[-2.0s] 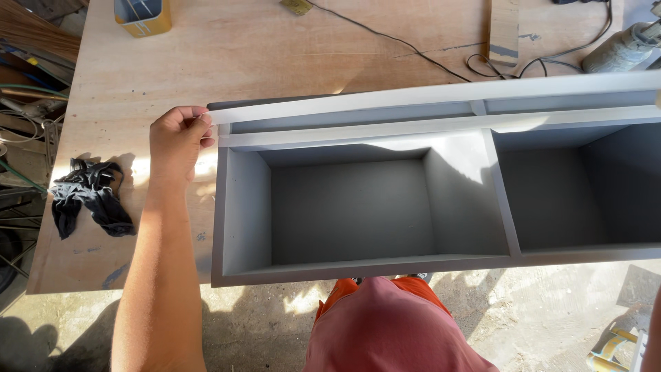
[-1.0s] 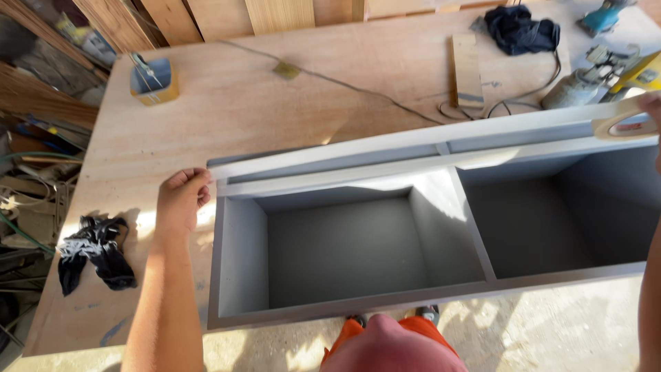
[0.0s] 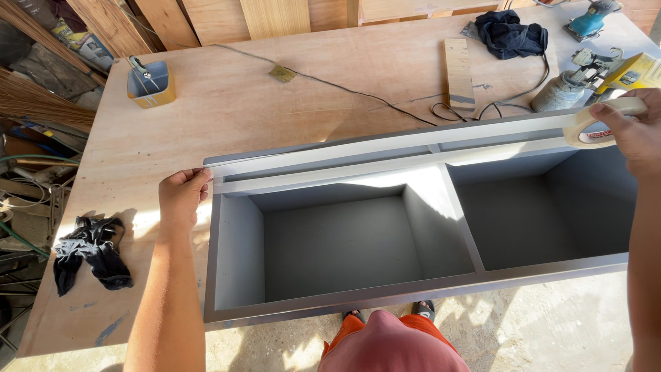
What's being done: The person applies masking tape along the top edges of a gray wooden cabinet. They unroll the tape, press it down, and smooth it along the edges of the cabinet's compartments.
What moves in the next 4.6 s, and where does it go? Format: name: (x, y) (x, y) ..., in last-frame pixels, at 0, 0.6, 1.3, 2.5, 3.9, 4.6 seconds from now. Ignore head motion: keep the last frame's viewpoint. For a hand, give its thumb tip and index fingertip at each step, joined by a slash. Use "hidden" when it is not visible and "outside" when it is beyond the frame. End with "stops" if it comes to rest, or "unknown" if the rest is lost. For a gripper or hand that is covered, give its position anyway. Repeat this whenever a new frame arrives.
roll of masking tape: (603, 124) (603, 132) (602, 130) (592, 129) (590, 109) (605, 106)
long strip of masking tape: (398, 143) (397, 149) (400, 150) (398, 147) (417, 137) (471, 131)
left hand: (210, 171)/(207, 172) (211, 175)/(209, 176) (212, 176)/(209, 179) (200, 181)/(206, 176) (517, 123)/(510, 112) (552, 107)/(543, 124)
right hand: (590, 103)/(615, 102) (587, 114)/(612, 107) (585, 114)/(605, 107) (575, 109)/(577, 110) (606, 109)/(610, 89) (613, 110)/(611, 93)

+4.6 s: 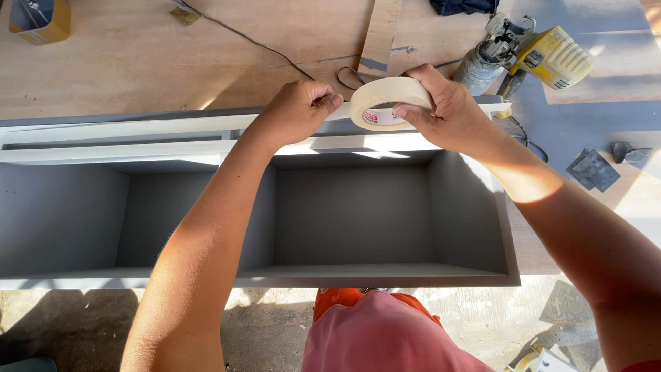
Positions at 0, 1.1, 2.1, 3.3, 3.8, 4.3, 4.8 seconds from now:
roll of masking tape: (390, 104) (515, 108) (529, 123) (517, 124) (517, 124) (538, 116) (540, 115)
long strip of masking tape: (196, 124) (232, 123) (241, 130) (242, 127) (240, 127) (245, 125) (261, 124)
left hand: (337, 98)/(326, 118) (339, 106)/(337, 119) (339, 106)/(345, 85) (350, 117)/(349, 103) (335, 109)/(342, 103) (379, 95)/(387, 91) (511, 108)/(492, 115)
right hand: (397, 111)/(400, 88) (533, 105)/(521, 81) (527, 110)/(529, 113) (517, 112)/(526, 121) (519, 111)/(531, 123) (538, 103)/(548, 99) (546, 104)/(551, 109)

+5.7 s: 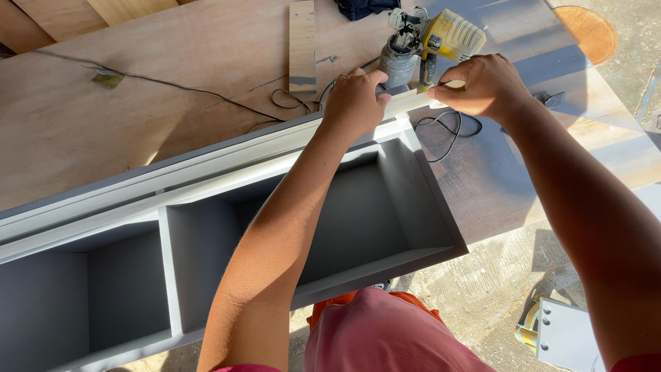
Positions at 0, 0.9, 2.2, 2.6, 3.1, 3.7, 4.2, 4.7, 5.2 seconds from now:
roll of masking tape: (446, 93) (448, 88) (475, 66) (462, 83) (454, 89) (449, 90) (449, 91) (445, 94) (441, 97)
left hand: (388, 96)/(386, 77) (386, 92)/(379, 100) (390, 92)/(374, 96) (378, 104)/(366, 102) (374, 106)/(361, 100) (368, 104)/(361, 101) (369, 103)/(360, 99) (371, 107)/(361, 99) (399, 99)/(385, 91)
right hand: (435, 89)/(441, 93) (436, 85)/(442, 87) (449, 66)/(459, 62) (444, 83)/(453, 79) (441, 86)/(447, 87) (437, 86)/(447, 90) (438, 88)/(449, 93) (436, 89)/(456, 100) (431, 93)/(450, 102)

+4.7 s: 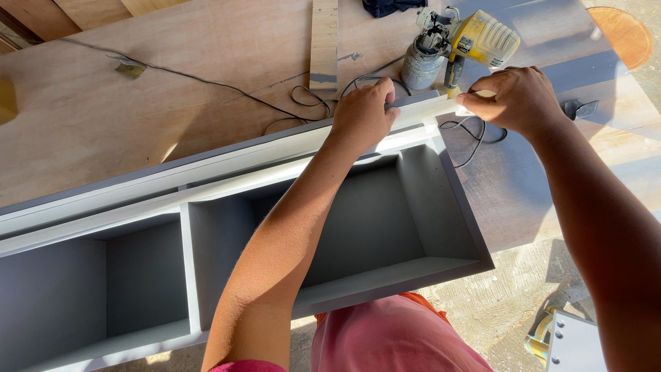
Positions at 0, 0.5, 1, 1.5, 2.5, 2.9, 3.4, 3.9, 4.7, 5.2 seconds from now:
roll of masking tape: (475, 101) (470, 104) (473, 102) (467, 114) (466, 143) (476, 160) (471, 167) (482, 181) (432, 134) (349, 181)
long strip of masking tape: (199, 170) (201, 171) (207, 172) (215, 169) (214, 168) (217, 166) (222, 166) (223, 171) (165, 184) (165, 184)
left hand: (397, 111)/(388, 103) (427, 105)/(412, 96) (434, 101)/(422, 93) (441, 102)/(443, 100) (439, 109)/(441, 112) (471, 99)/(459, 55) (424, 131)/(432, 122) (433, 125)/(425, 122) (326, 177)/(308, 157) (201, 212)/(197, 180)
right hand: (466, 96)/(487, 108) (460, 99)/(479, 110) (461, 97)/(469, 99) (454, 100)/(447, 99) (456, 132)/(451, 131) (463, 147)/(458, 151) (459, 155)/(454, 152) (472, 168)/(467, 164) (431, 126)/(424, 124) (346, 170)/(343, 166)

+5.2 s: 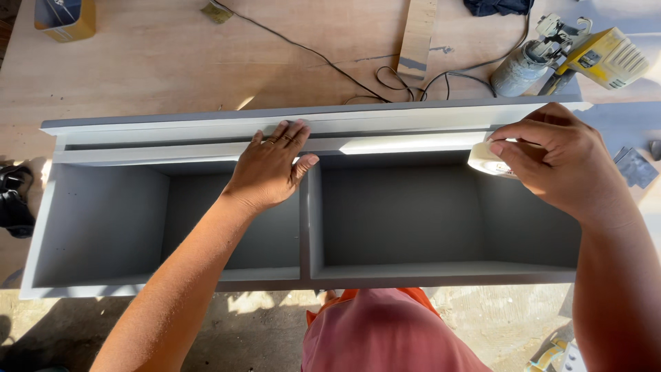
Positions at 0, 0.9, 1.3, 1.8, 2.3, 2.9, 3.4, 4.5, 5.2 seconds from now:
roll of masking tape: (498, 158) (474, 215) (502, 219) (528, 209) (522, 190) (484, 190) (369, 195) (311, 274) (311, 274)
left hand: (315, 161)/(308, 130) (343, 124)/(339, 103) (388, 113)/(379, 107) (374, 135)/(377, 115) (347, 133)/(339, 130) (311, 122)/(312, 102) (306, 191)/(315, 179) (275, 187)/(278, 188) (277, 136)/(281, 140)
right hand: (499, 146)/(495, 142) (478, 203)/(472, 192) (507, 208)/(504, 198) (538, 198)/(532, 189) (530, 180)/(525, 172) (490, 178)/(482, 172) (371, 190)/(362, 183) (360, 190)/(356, 183) (388, 121)/(380, 131)

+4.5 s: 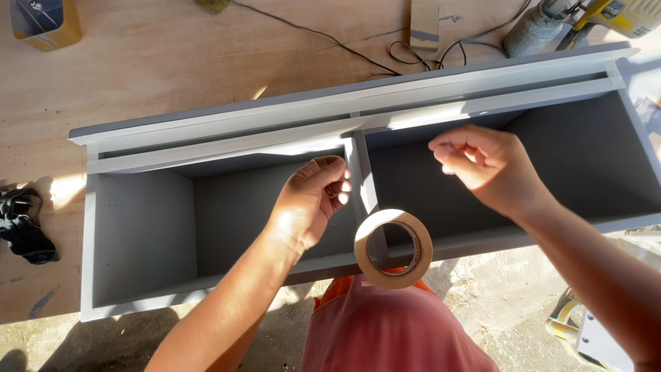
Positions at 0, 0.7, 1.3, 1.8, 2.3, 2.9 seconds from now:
left hand: (348, 167)/(350, 168) (339, 115)/(343, 119) (334, 113)/(333, 118) (335, 111)/(338, 115) (327, 118)/(334, 126) (334, 115)/(335, 122)
right hand: (437, 159)/(429, 154) (452, 88)/(444, 98) (454, 91)/(445, 97) (453, 89)/(450, 93) (454, 98)/(448, 103) (461, 99)/(452, 108)

